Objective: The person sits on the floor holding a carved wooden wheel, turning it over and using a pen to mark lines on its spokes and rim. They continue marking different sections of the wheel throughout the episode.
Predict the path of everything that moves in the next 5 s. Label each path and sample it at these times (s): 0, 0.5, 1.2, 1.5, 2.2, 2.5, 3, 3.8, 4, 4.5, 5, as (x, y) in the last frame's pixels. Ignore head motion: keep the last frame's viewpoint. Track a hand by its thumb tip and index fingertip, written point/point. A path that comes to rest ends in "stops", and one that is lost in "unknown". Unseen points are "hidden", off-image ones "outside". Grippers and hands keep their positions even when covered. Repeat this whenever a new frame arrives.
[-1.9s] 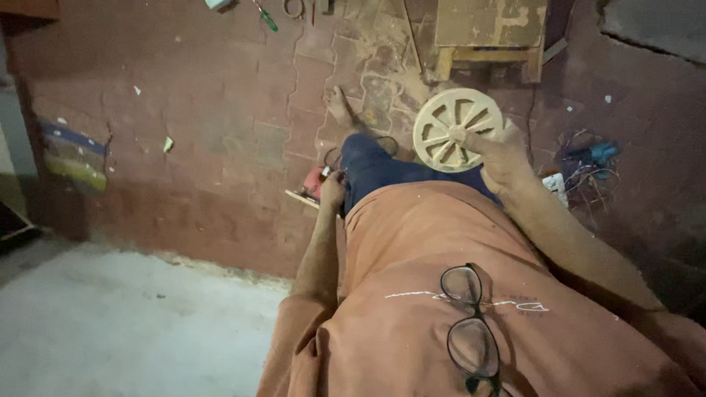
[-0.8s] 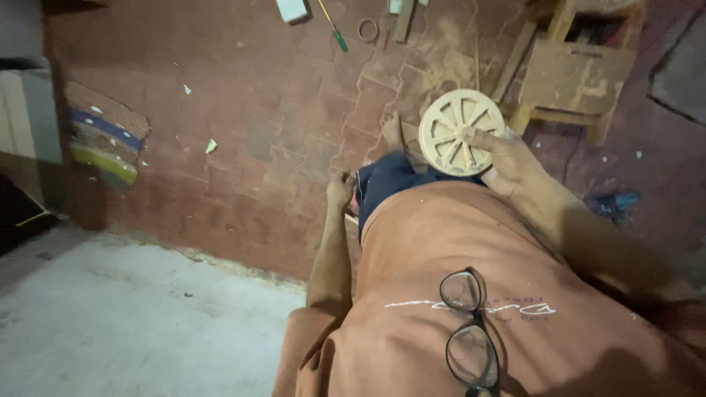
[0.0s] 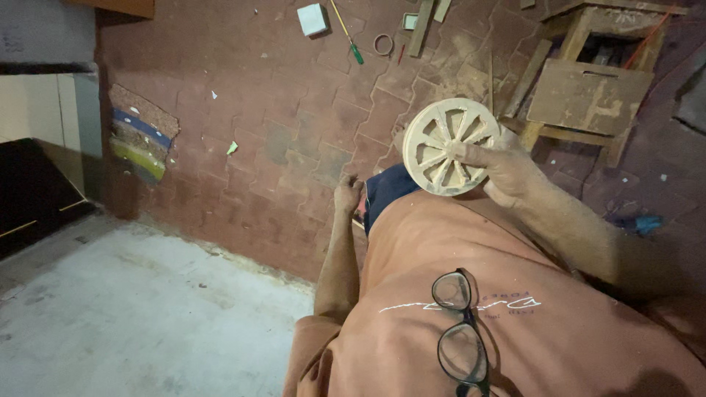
carved wooden spoked wheel: (451, 147) (458, 162) (457, 163) (458, 166) (451, 170) (451, 166) (463, 165) (438, 124) (424, 124) (434, 152) (450, 182)
left hand: (366, 168)/(359, 161) (376, 174)/(368, 165) (393, 153)/(411, 137) (423, 166)/(424, 149) (425, 171)/(427, 158) (422, 167)/(424, 157) (403, 163)/(411, 153) (344, 110)/(348, 114) (313, 83)/(316, 91) (331, 128)/(325, 121) (350, 142)/(344, 129)
right hand: (457, 147)/(452, 121) (458, 168)/(454, 138) (458, 167)/(454, 139) (457, 175)/(454, 145) (450, 180)/(455, 148) (449, 177)/(454, 142) (461, 172)/(463, 141) (441, 127)/(445, 105) (425, 128)/(430, 108) (433, 156)/(441, 136) (450, 188)/(462, 166)

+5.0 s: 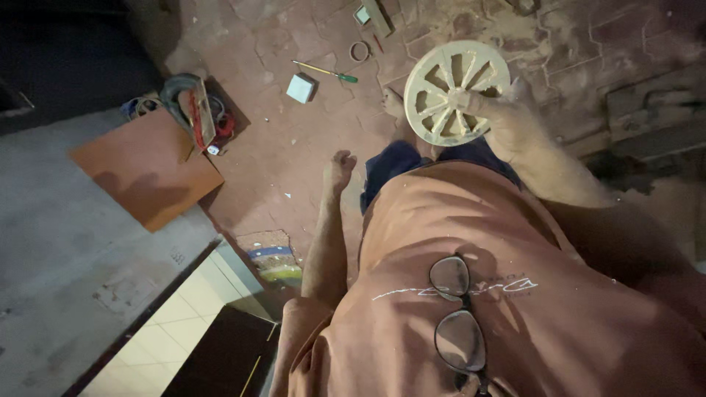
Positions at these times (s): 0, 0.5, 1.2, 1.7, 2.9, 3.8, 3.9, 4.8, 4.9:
carved wooden spoked wheel: (457, 94) (461, 106) (465, 133) (487, 148) (485, 163) (479, 185) (483, 187) (457, 196) (457, 197)
left hand: (362, 145)/(352, 139) (366, 161)/(357, 154) (376, 169)/(367, 163) (391, 173)/(381, 166) (391, 174)/(382, 167) (447, 214)/(447, 172) (456, 208)/(455, 164) (427, 197)/(423, 171) (427, 199)/(425, 173)
right hand: (459, 100)/(458, 68) (461, 114)/(463, 77) (464, 143)/(468, 104) (486, 155)/(489, 123) (484, 171)/(483, 137) (497, 185)/(475, 142) (494, 194)/(475, 150) (460, 219)/(477, 192) (460, 218)/(477, 191)

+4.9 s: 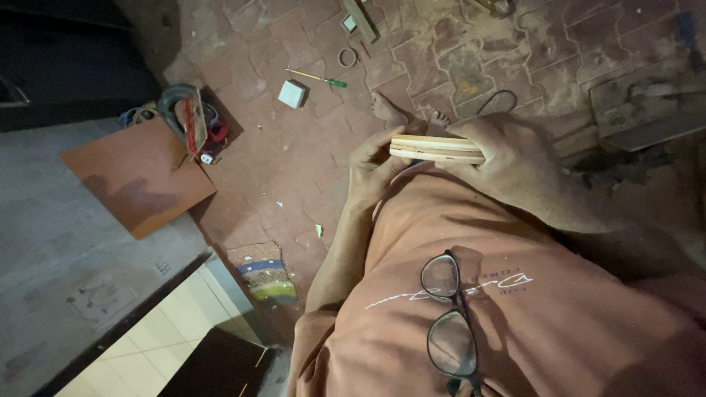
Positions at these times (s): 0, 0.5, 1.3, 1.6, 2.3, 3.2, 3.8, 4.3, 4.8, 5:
carved wooden spoked wheel: (437, 149) (464, 125) (463, 112) (467, 104) (487, 89) (334, 118) (297, 140) (328, 129) (425, 127) (450, 151)
left hand: (406, 159)/(404, 132) (419, 153)/(407, 116) (433, 180)/(409, 125) (432, 180)/(419, 132) (357, 205)/(345, 199) (293, 209)/(296, 204) (306, 192)/(313, 184) (298, 204)/(306, 198) (311, 176)/(323, 172) (332, 167)/(339, 166)
right hand: (439, 168)/(456, 131) (462, 136)/(471, 103) (465, 114)/(460, 89) (472, 108)/(464, 88) (493, 92)/(486, 72) (332, 110)/(335, 102) (295, 142)/(298, 127) (327, 132)/(332, 112) (429, 130)/(424, 117) (450, 148)/(454, 142)

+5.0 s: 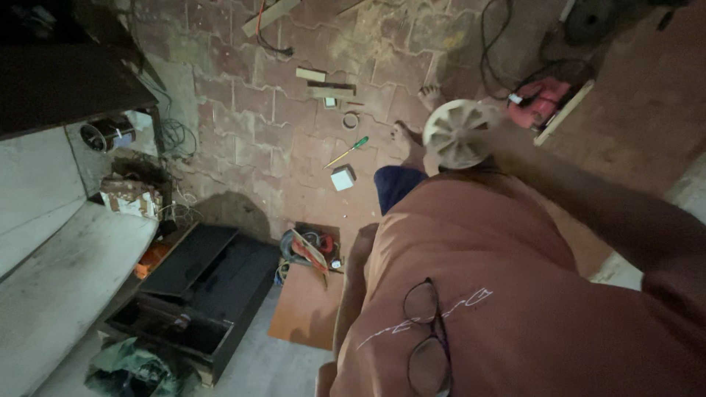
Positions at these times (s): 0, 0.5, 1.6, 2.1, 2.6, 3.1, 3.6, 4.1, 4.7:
carved wooden spoked wheel: (461, 135) (468, 164) (390, 190) (349, 190) (351, 193) (323, 259) (341, 235) (412, 171) (432, 108)
left hand: (394, 223)/(399, 217) (376, 210)/(381, 218) (375, 198)/(372, 184) (339, 202)/(340, 191) (336, 215)/(335, 206) (312, 287)/(310, 271) (370, 280)/(373, 271) (386, 253)/(383, 249) (371, 188)/(365, 184)
right hand: (457, 136)/(458, 124) (469, 166)/(470, 163) (391, 200)/(393, 174) (359, 195)/(348, 179) (359, 185)/(353, 180) (328, 247)/(314, 240) (341, 239)/(331, 229) (407, 175)/(405, 164) (436, 112)/(445, 101)

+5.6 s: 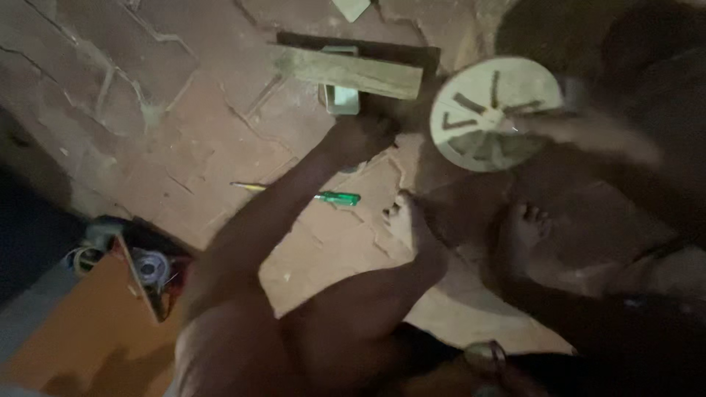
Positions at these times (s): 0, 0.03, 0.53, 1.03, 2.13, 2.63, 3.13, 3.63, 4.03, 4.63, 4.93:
carved wooden spoked wheel: (495, 115) (491, 105) (546, 78) (643, 367) (491, 318) (490, 316) (485, 313) (489, 314) (489, 315) (495, 319) (496, 325)
red pen: (392, 141) (395, 140) (422, 63) hidden (472, 337) (474, 327) (461, 324) (468, 335) (456, 346) stops
left hand: (402, 133)/(405, 122) (401, 131)/(403, 121) (421, 83)/(424, 30) outside (467, 341)/(476, 345) (468, 332)/(478, 334) (459, 329)/(463, 327) (467, 336)/(470, 343) (462, 342)/(465, 343) (462, 343)/(468, 344) (469, 339)/(471, 342)
right hand: (492, 135)/(495, 115) (490, 126)/(491, 106) (548, 106)/(565, 61) (625, 389)/(661, 347) (489, 333)/(499, 305) (487, 331)/(496, 304) (482, 327)/(492, 302) (487, 329)/(496, 302) (486, 329)/(496, 303) (492, 334)/(497, 308) (492, 340)/(497, 308)

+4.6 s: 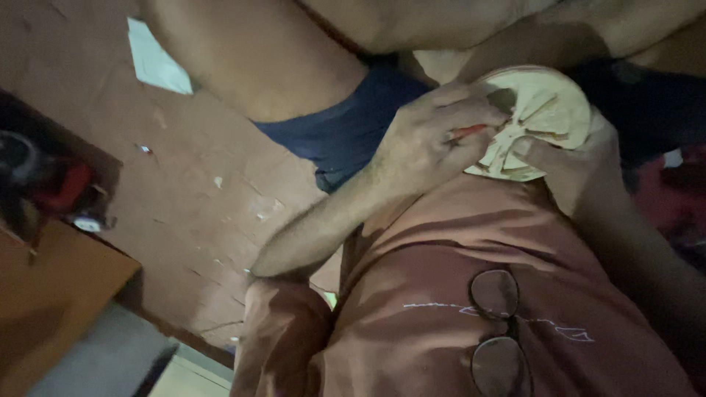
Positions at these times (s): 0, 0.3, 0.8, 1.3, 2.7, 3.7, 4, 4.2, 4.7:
carved wooden spoked wheel: (523, 122) (527, 126) (525, 123) (514, 130) (507, 129) (501, 133) stops
red pen: (472, 130) (480, 124) (475, 133) (474, 124) (436, 132) (463, 154) (460, 129) (463, 127) (446, 146)
left hand: (484, 127)/(498, 113) (496, 114)/(505, 98) (483, 136)/(493, 123) (481, 132)/(488, 119) (438, 131)/(450, 120) (463, 161)/(466, 138) (451, 163)/(469, 133) (450, 165)/(476, 133) (453, 145)/(461, 134)
right hand: (521, 144)/(525, 108) (524, 148)/(527, 102) (522, 145)/(525, 101) (506, 151)/(521, 114) (507, 146)/(520, 114) (499, 150)/(515, 123) (503, 150)/(514, 119) (507, 150)/(517, 117) (503, 155)/(517, 123)

